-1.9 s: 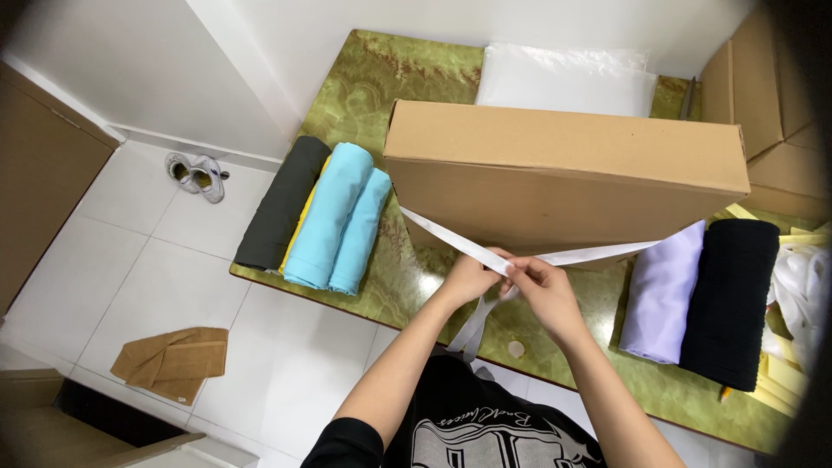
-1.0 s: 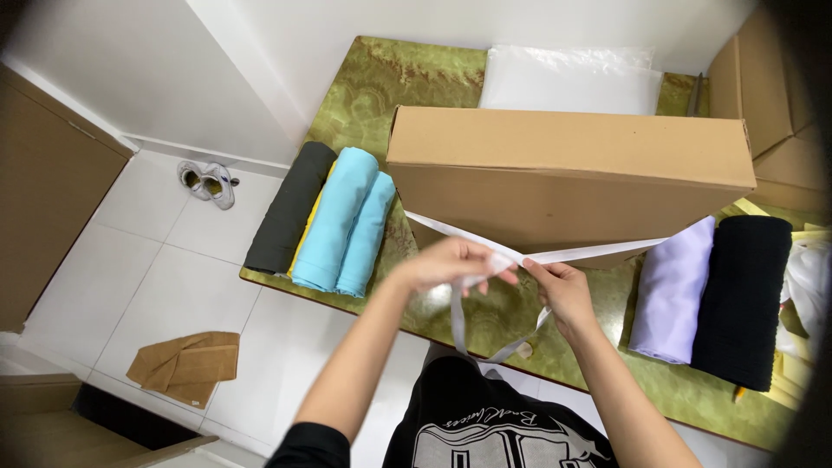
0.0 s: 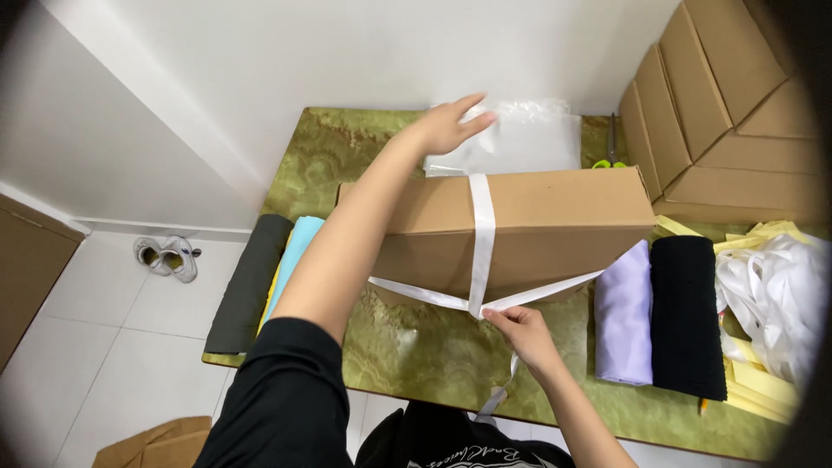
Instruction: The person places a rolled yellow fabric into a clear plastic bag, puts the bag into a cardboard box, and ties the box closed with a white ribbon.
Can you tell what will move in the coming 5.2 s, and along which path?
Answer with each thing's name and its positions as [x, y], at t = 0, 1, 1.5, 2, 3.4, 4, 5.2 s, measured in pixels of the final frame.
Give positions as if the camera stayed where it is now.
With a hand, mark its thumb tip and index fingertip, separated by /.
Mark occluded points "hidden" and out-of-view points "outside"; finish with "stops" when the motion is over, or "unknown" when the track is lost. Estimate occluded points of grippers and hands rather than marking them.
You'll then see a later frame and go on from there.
brown cardboard box: [497, 234] [497, 234] [497, 234] [497, 234] [496, 228] [480, 234] [527, 326]
white ribbon: [477, 304] [487, 298] [477, 299] [480, 292] [478, 279] [471, 283] [446, 355]
left hand: [494, 115]/[482, 98] [508, 284]/[497, 281] [494, 234]/[471, 234] [487, 208]/[467, 205] [515, 249]/[497, 174] [491, 225]/[476, 152] [452, 342]/[494, 227]
right hand: [487, 314]/[490, 324] [484, 312]/[485, 322] [484, 308]/[481, 321] [481, 311]/[469, 316] [466, 297]/[460, 298] [472, 343]/[464, 346] [540, 252]/[530, 257]

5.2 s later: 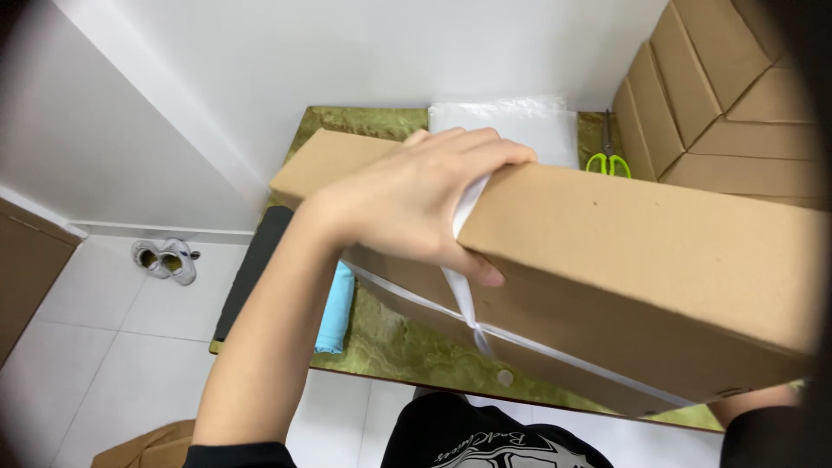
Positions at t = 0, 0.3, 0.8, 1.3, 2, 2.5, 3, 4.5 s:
brown cardboard box: [559, 273] [510, 256] [492, 278] [494, 272] [492, 264] [492, 264] [492, 264] [482, 266]
white ribbon: [471, 321] [468, 296] [486, 248] [494, 270] [496, 271] [499, 268] [494, 270] [490, 271]
left hand: [491, 286]/[528, 179] [495, 298]/[503, 190] [471, 325]/[504, 295] [507, 352]/[521, 343] [501, 331]/[500, 309] [496, 289]/[484, 259] [493, 279]/[477, 254] [484, 273]/[470, 253]
right hand: [553, 229]/[543, 235] [549, 190]/[545, 197] [508, 198]/[503, 188] [490, 283]/[483, 278] [514, 301]/[508, 297] [509, 314]/[501, 313] [489, 225]/[484, 224] [572, 255]/[577, 264]

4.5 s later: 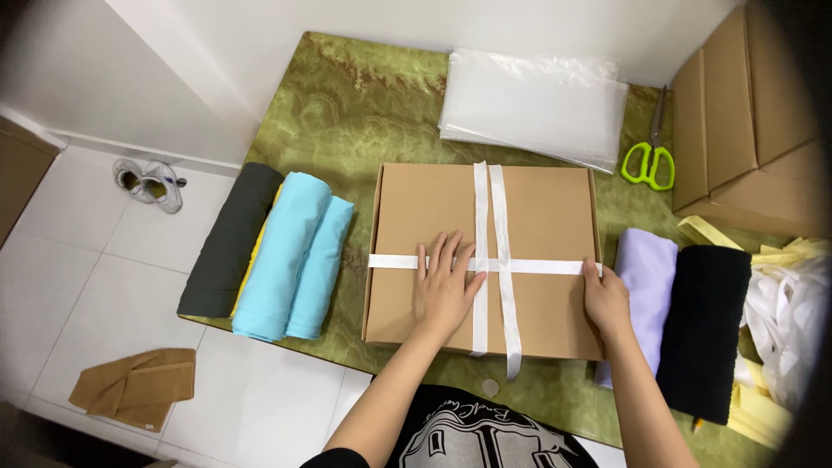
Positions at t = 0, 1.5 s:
left hand: [484, 274]/[472, 248] [378, 240]/[380, 257]

